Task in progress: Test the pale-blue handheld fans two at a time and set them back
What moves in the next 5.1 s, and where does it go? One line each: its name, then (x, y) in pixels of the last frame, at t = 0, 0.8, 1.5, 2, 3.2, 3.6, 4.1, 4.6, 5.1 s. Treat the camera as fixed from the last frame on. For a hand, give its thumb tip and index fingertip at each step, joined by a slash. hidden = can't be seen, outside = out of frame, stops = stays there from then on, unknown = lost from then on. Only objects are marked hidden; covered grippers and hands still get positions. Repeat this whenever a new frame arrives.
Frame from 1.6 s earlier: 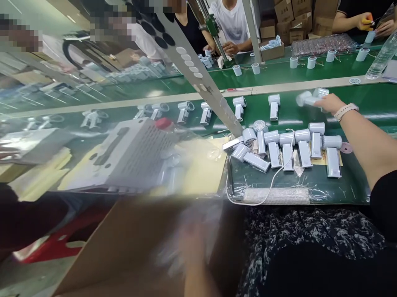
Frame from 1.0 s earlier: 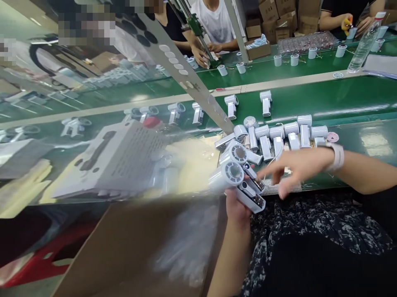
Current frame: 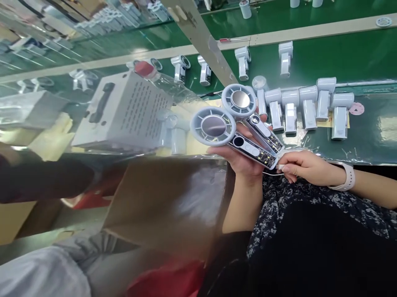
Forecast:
pale-blue handheld fan: (228, 139) (230, 147) (235, 160) (242, 148) (262, 141) (263, 139) (257, 141) (263, 142) (263, 143)
pale-blue handheld fan: (251, 116) (249, 123) (250, 131) (254, 121) (298, 129) (300, 127) (303, 132) stops
white charging cable: (272, 173) (277, 173) (279, 181) (295, 173) stops
left hand: (198, 143)/(249, 140) (203, 150)/(251, 148) (215, 172)/(256, 157) (226, 160)/(254, 146) (280, 159)/(273, 139) (279, 162)/(272, 136) (271, 152)/(268, 139) (275, 154)/(271, 140) (279, 151)/(269, 144)
right hand: (276, 169)/(284, 177) (278, 163)/(285, 177) (278, 162)/(286, 173) (286, 143)/(292, 155) (298, 147)/(288, 130) (300, 147)/(290, 132) (302, 144)/(294, 139) (299, 140)/(295, 137) (301, 138)/(296, 137)

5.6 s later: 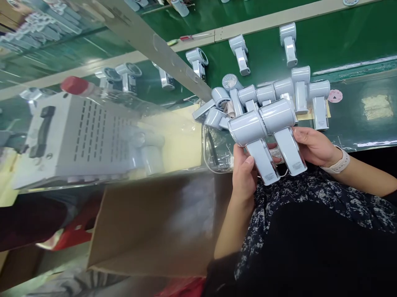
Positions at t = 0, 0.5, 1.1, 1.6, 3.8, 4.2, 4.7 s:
pale-blue handheld fan: (254, 142) (250, 148) (249, 146) (260, 142) (260, 155) hidden hidden
pale-blue handheld fan: (283, 132) (288, 129) (287, 133) (288, 129) (298, 126) (324, 106) hidden
left hand: (255, 155)/(253, 142) (265, 168)/(262, 147) (248, 150)/(263, 146) (264, 160)/(257, 141) (269, 169)/(226, 131) (294, 143)/(281, 115) (259, 143)/(263, 140)
right hand: (291, 131)/(283, 141) (292, 130)/(284, 137) (287, 127)/(281, 131) (293, 121)/(281, 118) (303, 142)/(294, 89) (324, 126)/(334, 83) (311, 61)/(316, 50)

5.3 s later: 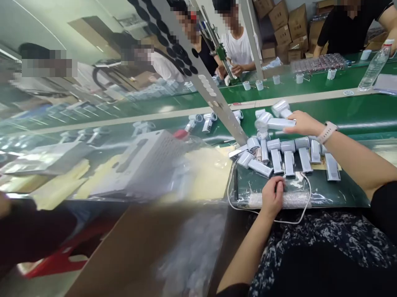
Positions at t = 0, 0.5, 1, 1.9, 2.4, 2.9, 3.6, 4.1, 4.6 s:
pale-blue handheld fan: (271, 123) (270, 184) (261, 182) (253, 188) (259, 194) (268, 193) (278, 180) (278, 184) (278, 179)
pale-blue handheld fan: (283, 111) (271, 171) (267, 164) (265, 168) (268, 170) (296, 169) (306, 168) (307, 171) (305, 174)
white charging cable: (288, 222) (288, 222) (298, 221) (292, 221) (293, 223) (299, 217) stops
left hand: (282, 180)/(284, 177) (254, 192)/(275, 184) (231, 187)/(269, 179) (227, 189)/(263, 187) (238, 199)/(269, 190) (267, 190)/(267, 176) (287, 200)/(276, 174) (287, 197)/(279, 177) (283, 188)/(277, 174)
right hand: (283, 132)/(287, 129) (295, 174)/(291, 171) (291, 221)/(287, 214) (289, 202)/(296, 213) (290, 196)/(296, 209) (301, 198)/(285, 171) (307, 188)/(297, 179) (307, 190)/(298, 179) (304, 186)/(299, 179)

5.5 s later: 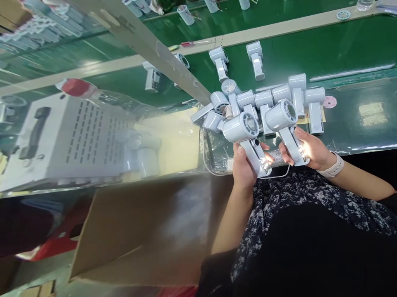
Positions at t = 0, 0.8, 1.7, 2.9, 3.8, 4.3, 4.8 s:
pale-blue handheld fan: hidden (258, 147) (259, 133) (270, 134) (235, 141) (213, 146) (221, 171)
pale-blue handheld fan: (285, 127) (299, 135) (297, 126) (304, 125) (328, 150) (341, 112) (335, 121)
right hand: (291, 129)/(280, 134) (308, 143)/(292, 146) (300, 117)/(282, 125) (302, 128)/(293, 117) (323, 138)/(323, 120) (346, 148)/(349, 97) (333, 146)/(338, 97)

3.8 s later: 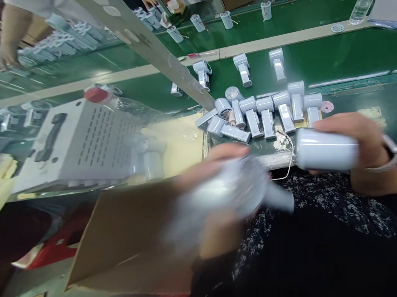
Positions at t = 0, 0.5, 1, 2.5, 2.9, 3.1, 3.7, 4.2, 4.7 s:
pale-blue handheld fan: (237, 144) (216, 149) (224, 172) hidden hidden hidden hidden hidden hidden
pale-blue handheld fan: (326, 151) (336, 115) (331, 124) hidden hidden hidden hidden hidden hidden
pale-blue handheld fan: (243, 68) (243, 68) (243, 68) (243, 68) (243, 55) (235, 82) (233, 141) (216, 145) (222, 153)
pale-blue handheld fan: (277, 64) (277, 64) (277, 64) hidden (273, 63) (258, 66) (250, 130) (233, 123) (234, 127)
white charging cable: (281, 178) (281, 178) (281, 178) (281, 178) (281, 178) (281, 178) (281, 178) (265, 179) (273, 186)
right hand: (321, 140)/(320, 123) (342, 148)/(343, 101) (330, 147)/(333, 101) unknown

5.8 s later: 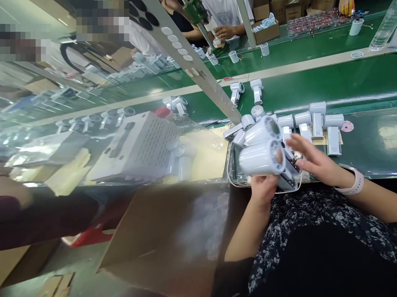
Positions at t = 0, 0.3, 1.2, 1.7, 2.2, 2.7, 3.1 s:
pale-blue handheld fan: (267, 162) (257, 156) (268, 160) (263, 158) (272, 158) (268, 157) (274, 157)
pale-blue handheld fan: (268, 136) (288, 141) (299, 144) (302, 150) (302, 147) (302, 146) (303, 151)
left hand: (274, 174)/(276, 157) (257, 160)/(266, 154) (283, 177)/(276, 156) (277, 169)/(273, 158) (282, 171)/(277, 154) (279, 168)/(270, 160) (268, 174)/(269, 161)
right hand: (293, 162)/(284, 143) (297, 166)/(288, 146) (304, 163)/(296, 151) (304, 159)/(299, 156) (303, 156)/(298, 152) (309, 150)/(299, 157) (311, 155)/(294, 155)

